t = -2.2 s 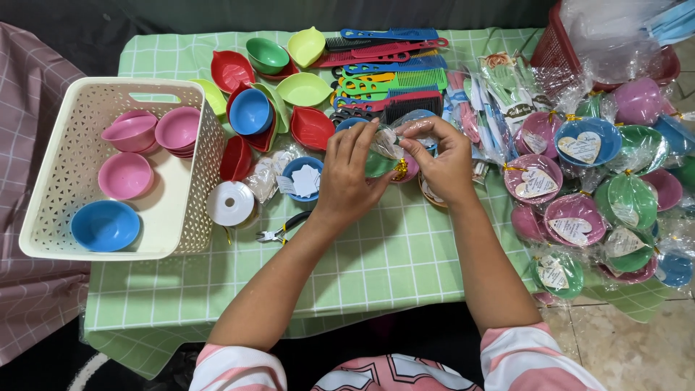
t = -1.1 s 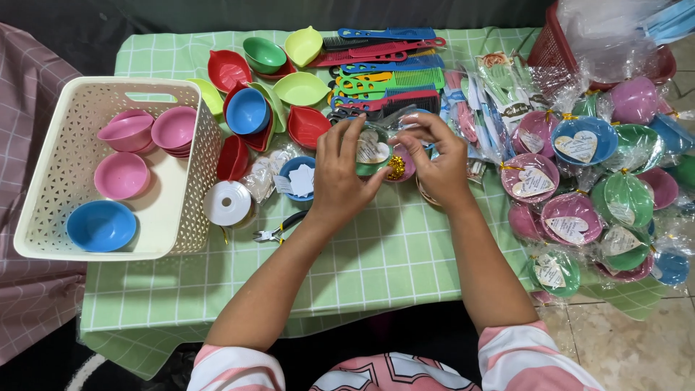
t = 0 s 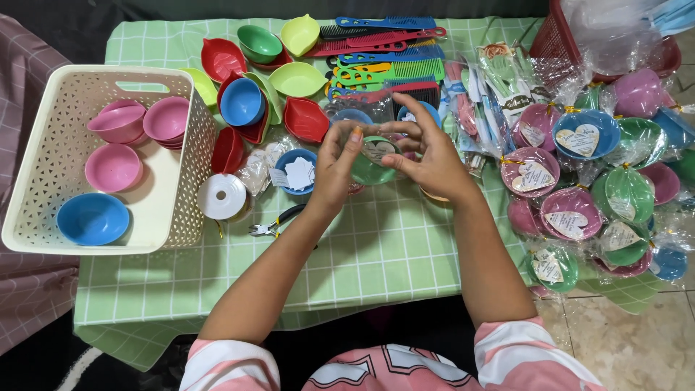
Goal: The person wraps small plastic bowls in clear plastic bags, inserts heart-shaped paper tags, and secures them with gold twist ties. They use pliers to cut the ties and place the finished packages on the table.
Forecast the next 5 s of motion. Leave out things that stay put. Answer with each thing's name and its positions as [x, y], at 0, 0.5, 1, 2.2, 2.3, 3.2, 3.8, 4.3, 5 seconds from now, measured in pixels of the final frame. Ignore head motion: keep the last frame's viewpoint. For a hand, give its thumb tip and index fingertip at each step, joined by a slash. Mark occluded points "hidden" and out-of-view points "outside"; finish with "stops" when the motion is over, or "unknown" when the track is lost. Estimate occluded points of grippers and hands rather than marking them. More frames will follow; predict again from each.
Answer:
green bowl with heart tag in clear bag: [372, 161] [380, 172] [376, 190] [406, 224] stops
white spool of gold tie wire: [220, 195] [220, 195] [220, 195] [220, 195] [220, 195] [225, 192] [224, 203] [229, 207] [223, 211]
left hand: [355, 132]/[365, 127] [330, 121]/[342, 122] [372, 146]/[354, 123] [230, 199]/[241, 208] [230, 200]/[243, 207] [220, 232]/[231, 203] [209, 265]/[239, 203] [248, 229]/[226, 212] [235, 235]/[219, 229]
right hand: [383, 157]/[400, 93] [384, 171]/[382, 114] [381, 185]/[366, 134] [412, 224]/[403, 192] [415, 221]/[407, 191] [322, 288]/[312, 272] [287, 261]/[270, 231] [280, 242]/[268, 221] [275, 212]/[271, 208]

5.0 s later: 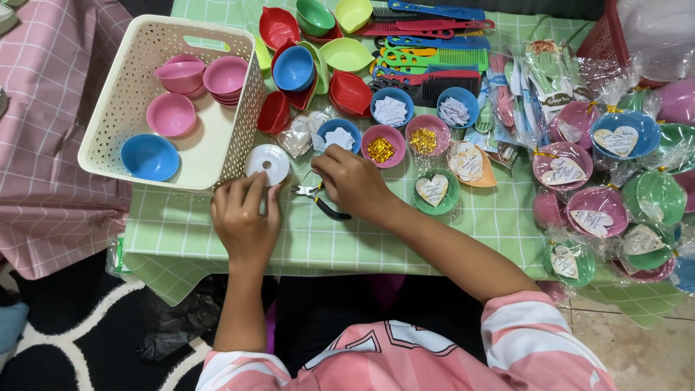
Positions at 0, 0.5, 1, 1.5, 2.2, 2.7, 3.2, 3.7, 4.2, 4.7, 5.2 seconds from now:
black-handled cutting pliers: [319, 193] [319, 193] [319, 193] [319, 193] [321, 194] [335, 184] [322, 188] [319, 187] [320, 188] [323, 189] [319, 183]
gold twist tie: [305, 178] [321, 171] [321, 175] [319, 174] [310, 169] [309, 165] [309, 166] [310, 165] [313, 172] [312, 171] [303, 179]
left hand: [277, 186]/[264, 177] [284, 178]/[286, 160] [302, 178]/[306, 181] [298, 181]/[309, 178] [294, 177]/[288, 161] [289, 175]/[284, 162] [291, 175]/[288, 165] [289, 178]/[286, 168] [298, 177]/[296, 167] [301, 180]/[301, 180] [301, 178]/[300, 179]
right hand: [316, 169]/[314, 165] [333, 167]/[330, 165] [339, 169]/[329, 150] [339, 161]/[335, 154] [326, 225]/[328, 192] [339, 196]/[331, 178] [318, 194]/[317, 178] [314, 196]/[312, 182] [315, 193]/[319, 186] [316, 194]/[322, 193] [316, 187]/[323, 182]

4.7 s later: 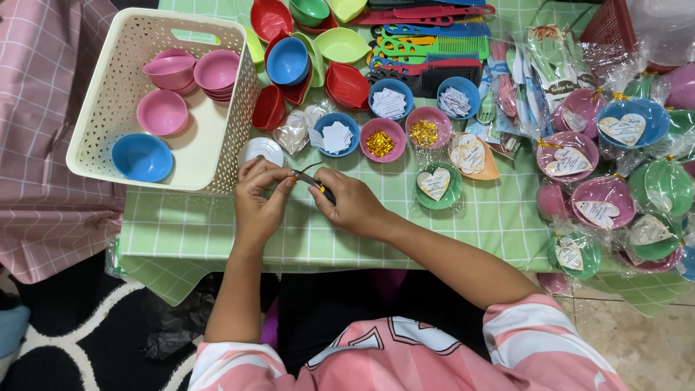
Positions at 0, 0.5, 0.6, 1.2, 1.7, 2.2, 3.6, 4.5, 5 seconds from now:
black-handled cutting pliers: [319, 186] [315, 180] [315, 178] [307, 182] [327, 163] [331, 171] [311, 191] [309, 182] [309, 182]
gold twist tie: [307, 167] [298, 176] [299, 180] [307, 157] [329, 136] [317, 153] [307, 182] [450, 118] [432, 125]
left hand: [296, 177]/[296, 176] [296, 175]/[295, 176] [296, 174]/[295, 174] [291, 179]/[291, 180] [289, 173]/[291, 174] [309, 178]/[294, 150] [303, 167]/[300, 166] [429, 125]/[436, 118] [426, 127]/[427, 133]
right hand: [312, 190]/[319, 189] [312, 183]/[319, 178] [313, 178]/[324, 170] [311, 182]/[315, 201] [327, 163]/[326, 182] [327, 175]/[328, 173] [316, 194]/[309, 175] [471, 109]/[456, 124] [445, 118]/[434, 134]

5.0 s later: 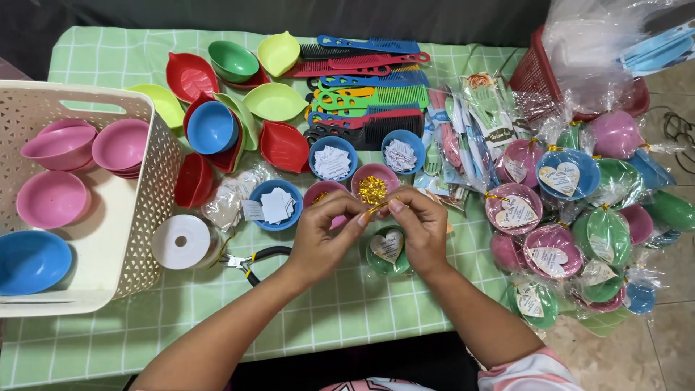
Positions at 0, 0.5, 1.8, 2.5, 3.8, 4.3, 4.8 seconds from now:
green bowl with heart tag in clear bag: [389, 250] [389, 250] [389, 250] [394, 260] [423, 182] [434, 195] [395, 182]
gold twist tie: [376, 209] [369, 211] [387, 186] [394, 207] hidden hidden hidden
left hand: [369, 214]/[371, 218] [361, 216]/[366, 219] [366, 228]/[364, 226] [385, 246]/[361, 185] [327, 189]/[328, 171] [368, 231]/[362, 196] [374, 241]/[365, 186]
right hand: [389, 201]/[379, 214] [376, 206]/[368, 219] [399, 182]/[393, 185] [403, 200]/[396, 207] [464, 173]/[459, 174] [471, 179]/[458, 180] [439, 171]/[431, 168]

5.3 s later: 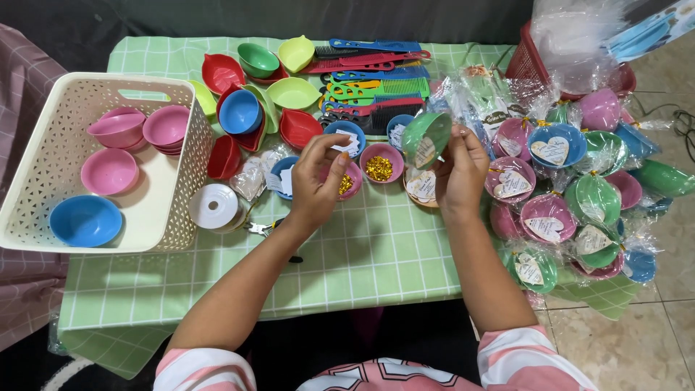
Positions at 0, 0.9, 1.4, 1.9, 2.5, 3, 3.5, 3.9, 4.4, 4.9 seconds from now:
green bowl with heart tag in clear bag: [427, 139] [423, 146] [395, 167] [396, 195] [305, 122] [289, 120] [261, 110] [185, 99] [148, 95] [217, 102]
pink bowl of gold ties: [343, 180] [343, 180] [343, 180] [343, 180] [343, 180] [343, 180] [342, 181] [364, 148] [336, 184] [336, 184]
left hand: [343, 153]/[348, 138] [364, 210]/[350, 179] [371, 181]/[376, 148] [380, 188]/[390, 181] [304, 134]/[293, 116] [291, 129]/[277, 110] [264, 120]/[247, 105] [204, 111]/[166, 95] [165, 110]/[127, 92] [226, 114]/[192, 87]
right hand: [456, 129]/[448, 132] [459, 129]/[452, 130] [412, 150]/[418, 145] [408, 162]/[416, 167] [389, 199]/[386, 196] [379, 187]/[376, 170] [357, 198]/[352, 200] [376, 170]/[370, 173] [365, 182]/[363, 166] [448, 200]/[446, 191]

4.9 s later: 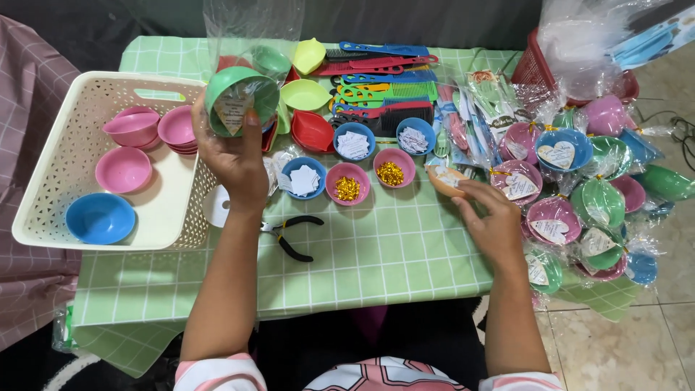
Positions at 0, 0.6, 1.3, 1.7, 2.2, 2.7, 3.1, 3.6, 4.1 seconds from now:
green bowl with heart tag in clear bag: [241, 102] [301, 113] [295, 111] [304, 115] [302, 114] [315, 122] [323, 124] [395, 170] [381, 181]
gold twist tie: hidden hidden hidden hidden hidden [397, 182] [400, 229] [409, 236] [409, 236]
pink bowl of gold ties: [393, 169] [393, 169] [405, 184] [405, 185] [405, 185] [395, 169] [402, 161] stops
orange dish of heart tags: [447, 180] [453, 189] [459, 198] stops
left hand: [249, 114]/[217, 87] [299, 126]/[278, 97] [293, 124]/[260, 90] [304, 133]/[263, 93] [303, 131]/[262, 93] [305, 133]/[288, 104] [297, 135]/[297, 112] [372, 188]/[369, 158] [372, 167]/[376, 161]
right hand: [457, 202]/[456, 193] [416, 204]/[415, 190] [395, 212]/[398, 199] [386, 147]/[388, 138] [396, 141]/[401, 141] [401, 207]/[403, 206] [409, 227]/[410, 232] [408, 143]/[387, 150] [400, 166]/[376, 151]

